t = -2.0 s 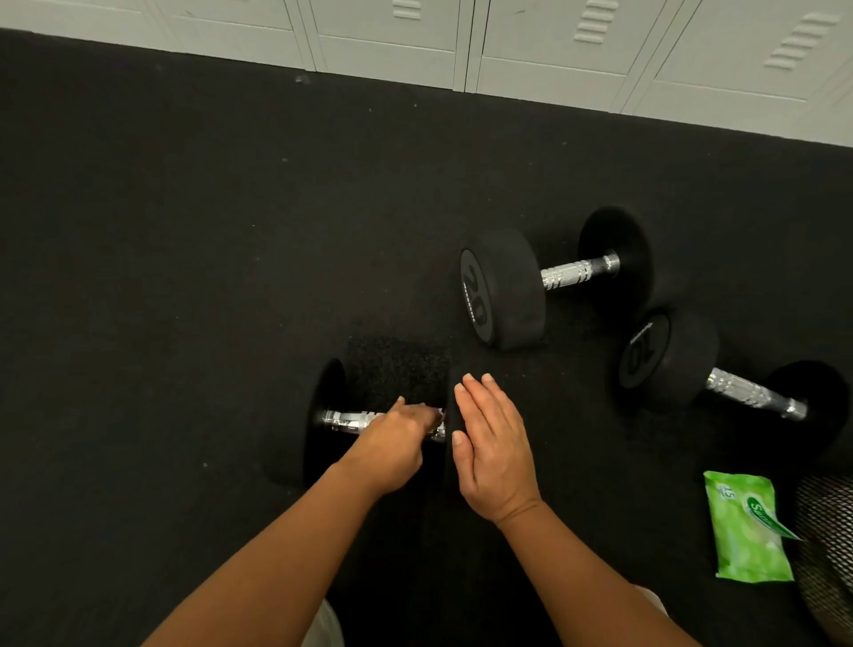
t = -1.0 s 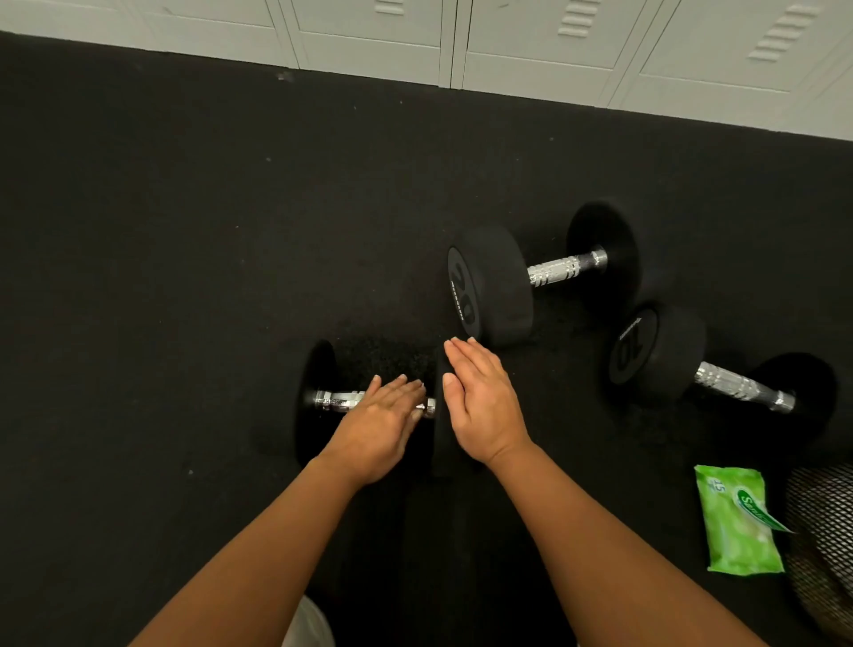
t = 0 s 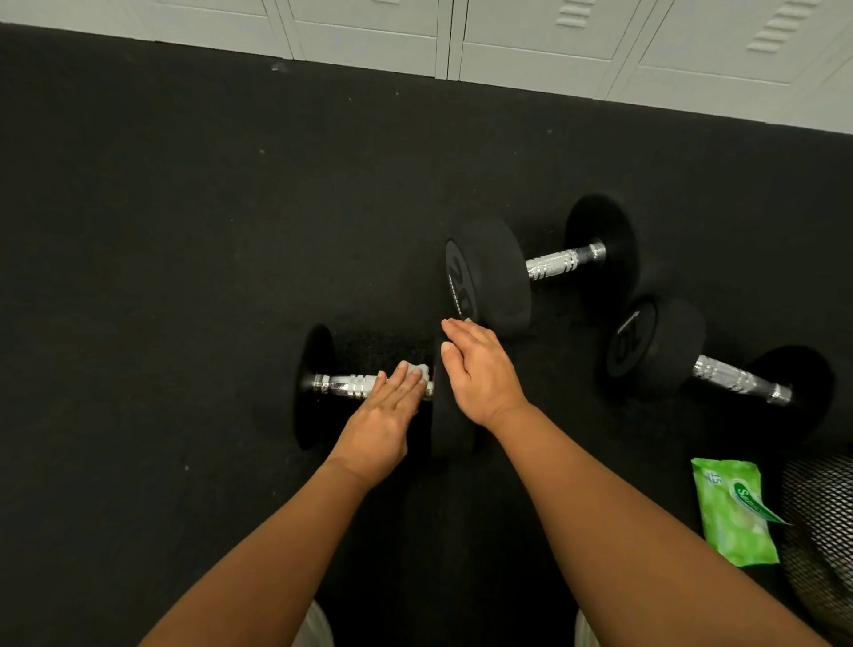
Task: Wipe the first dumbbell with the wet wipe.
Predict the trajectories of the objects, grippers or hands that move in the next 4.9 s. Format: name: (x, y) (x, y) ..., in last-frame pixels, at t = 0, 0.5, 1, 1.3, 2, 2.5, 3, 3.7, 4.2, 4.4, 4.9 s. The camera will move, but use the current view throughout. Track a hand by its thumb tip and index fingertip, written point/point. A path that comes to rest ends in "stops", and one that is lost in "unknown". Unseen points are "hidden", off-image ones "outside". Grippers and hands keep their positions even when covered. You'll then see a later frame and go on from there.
white wet wipe: (418, 372) (419, 378) (420, 365) hidden hidden hidden hidden (404, 383) (393, 382) (389, 382) (402, 377)
left hand: (393, 427)/(417, 382) (401, 430)/(417, 373) (402, 412)/(416, 369) (409, 394)/(425, 350) (413, 403)/(424, 364) (413, 419)/(417, 376) (415, 404)/(417, 367) (421, 410)/(428, 381) (415, 405)/(426, 386) (389, 421)/(407, 390) (403, 435)/(421, 391)
right hand: (448, 342)/(445, 318) (448, 333)/(450, 327) (451, 328)/(450, 325) (450, 331)/(451, 323) (451, 343)/(449, 329) (451, 355)/(449, 331) (450, 359)/(450, 335) (449, 371)/(451, 346) (448, 371)/(450, 344) (448, 373)/(450, 345) (450, 362)/(451, 337)

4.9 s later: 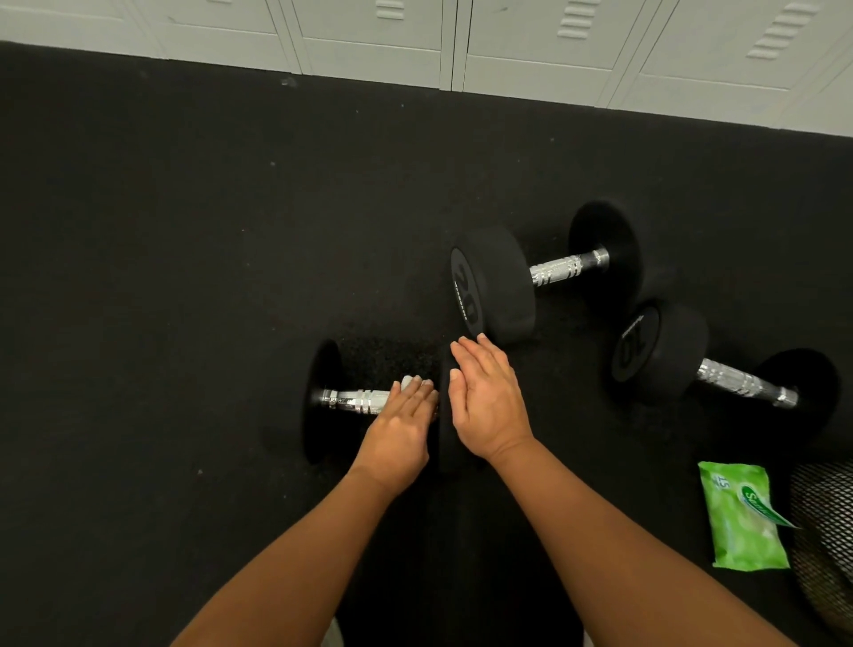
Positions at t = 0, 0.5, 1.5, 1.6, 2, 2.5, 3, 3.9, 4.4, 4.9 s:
white wet wipe: (409, 383) (418, 384) (415, 379) (408, 380) (417, 386) (408, 381) (399, 376) (411, 393) (418, 403) (422, 403)
left hand: (410, 440)/(428, 396) (408, 451)/(429, 402) (410, 422)/(426, 376) (404, 424)/(426, 379) (404, 449)/(422, 388) (425, 403)/(419, 361) (429, 424)/(423, 381) (409, 420)/(417, 364) (418, 397)/(424, 370) (420, 402)/(425, 371)
right hand: (457, 367)/(457, 343) (456, 355)/(457, 333) (456, 350)/(457, 329) (454, 353)/(455, 332) stops

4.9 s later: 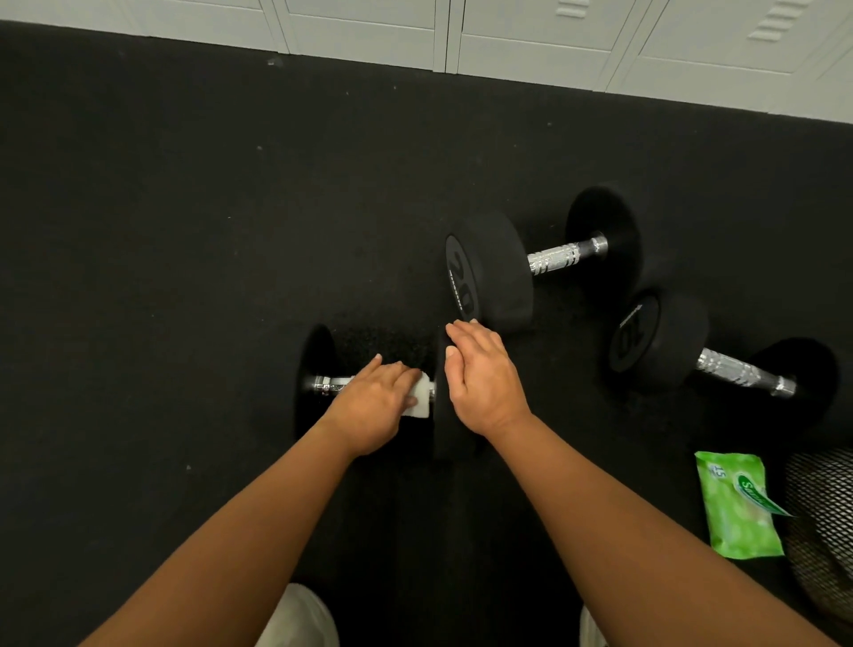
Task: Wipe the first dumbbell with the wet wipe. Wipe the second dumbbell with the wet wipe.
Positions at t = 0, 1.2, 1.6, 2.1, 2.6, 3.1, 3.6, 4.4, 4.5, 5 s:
white wet wipe: (417, 395) (425, 388) (417, 395) (419, 381) (422, 394) (427, 391) (401, 391) (440, 331) (458, 323) (533, 295)
left hand: (415, 394)/(420, 362) (414, 398)/(424, 360) (403, 408)/(413, 361) (408, 384)/(415, 361) (407, 406)/(418, 356) (416, 396)/(424, 355) (380, 402)/(404, 362) (462, 351)/(460, 293) (474, 352)/(473, 286) (522, 306)/(513, 234)
right hand: (452, 348)/(451, 325) (452, 339)/(451, 320) (451, 344)/(451, 324) (451, 338)/(451, 317) (452, 343)/(451, 321) (452, 340)/(451, 318) (447, 341)/(450, 318) (449, 315)/(455, 326) (468, 302)/(471, 316) (558, 309)/(543, 278)

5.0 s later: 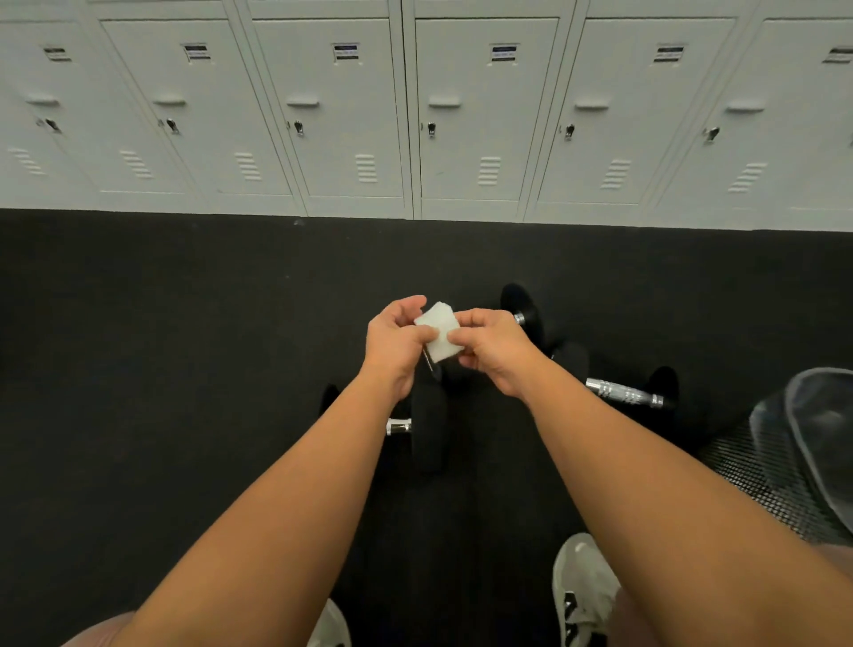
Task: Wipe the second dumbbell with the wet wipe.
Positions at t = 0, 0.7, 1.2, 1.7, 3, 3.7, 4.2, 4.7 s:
white wet wipe: (439, 331) (516, 302) (501, 293) (485, 308) (466, 327) (471, 327) (467, 326) (460, 329)
left hand: (434, 336)/(427, 305) (521, 289)/(517, 297) (498, 286)/(504, 293) (473, 314)/(477, 296) (450, 302)/(444, 298) stops
right hand: (448, 335)/(442, 322) (495, 312)/(514, 302) (494, 283)/(508, 294) (493, 300)/(496, 299) (474, 351)/(461, 326) (471, 340)/(467, 326) stops

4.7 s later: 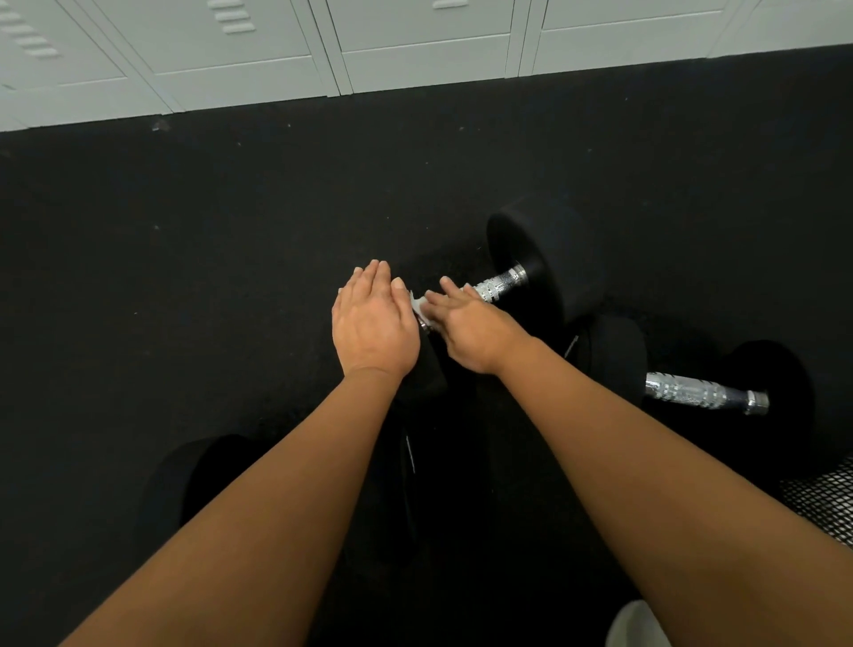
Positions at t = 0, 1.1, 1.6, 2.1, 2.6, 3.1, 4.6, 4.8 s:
white wet wipe: (420, 307) (430, 296) (420, 289) (423, 282) (432, 283) (420, 280) (428, 309) hidden
black dumbbell marked 20: (464, 297) (456, 290) (450, 281) (450, 275) (445, 272) (445, 275) (463, 298) (463, 298)
left hand: (393, 280)/(378, 263) (380, 257)/(375, 249) (370, 236)/(373, 251) (367, 233)/(373, 248) (363, 227)/(367, 244) (363, 228)/(367, 245) (392, 279)/(377, 260) (392, 278)/(376, 259)
right hand: (442, 322)/(422, 301) (451, 336)/(423, 299) (448, 322)/(418, 291) (456, 311)/(431, 282) (465, 326)/(433, 295) (452, 327)/(421, 301) (451, 327)/(430, 312) (446, 318)/(425, 307)

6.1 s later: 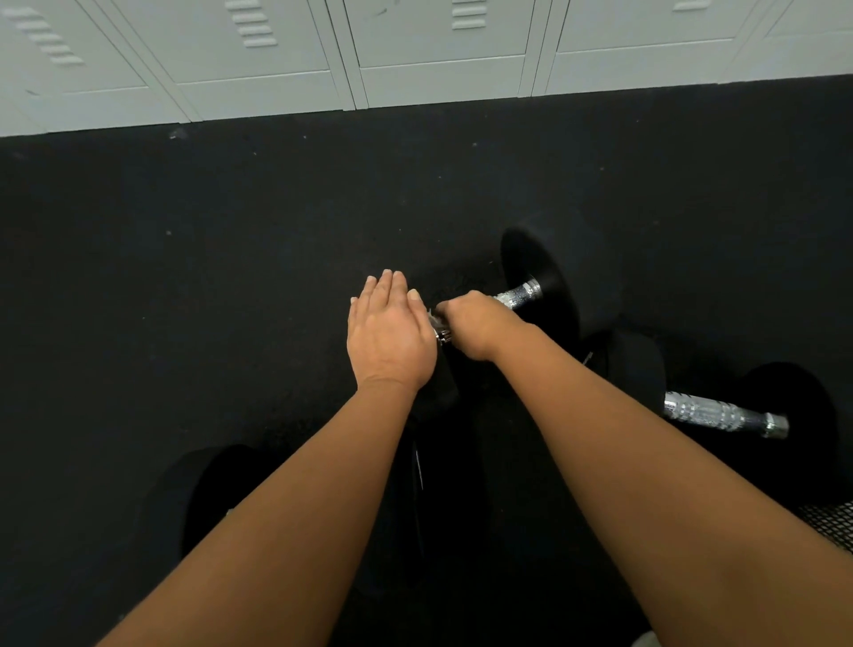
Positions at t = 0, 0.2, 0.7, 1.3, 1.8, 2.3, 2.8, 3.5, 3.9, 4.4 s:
white wet wipe: hidden hidden hidden (461, 320) (460, 326) (470, 309) (464, 315) (456, 322) (472, 375) (521, 276)
left hand: (406, 291)/(391, 270) (407, 293)/(391, 271) (407, 292)/(392, 271) (407, 291)/(392, 272) (408, 293)/(391, 272) (407, 293)/(391, 272) (406, 292)/(391, 271) (407, 292)/(392, 271) (420, 296)/(405, 274) (543, 287)/(539, 273)
right hand: (454, 322)/(443, 325) (458, 328)/(442, 324) (448, 326)/(437, 322) (492, 370)/(461, 329) (478, 367)/(448, 327) (453, 334)/(433, 320) (449, 325)/(439, 322) (482, 353)/(450, 316) (489, 365)/(469, 347) (561, 251)/(504, 279)

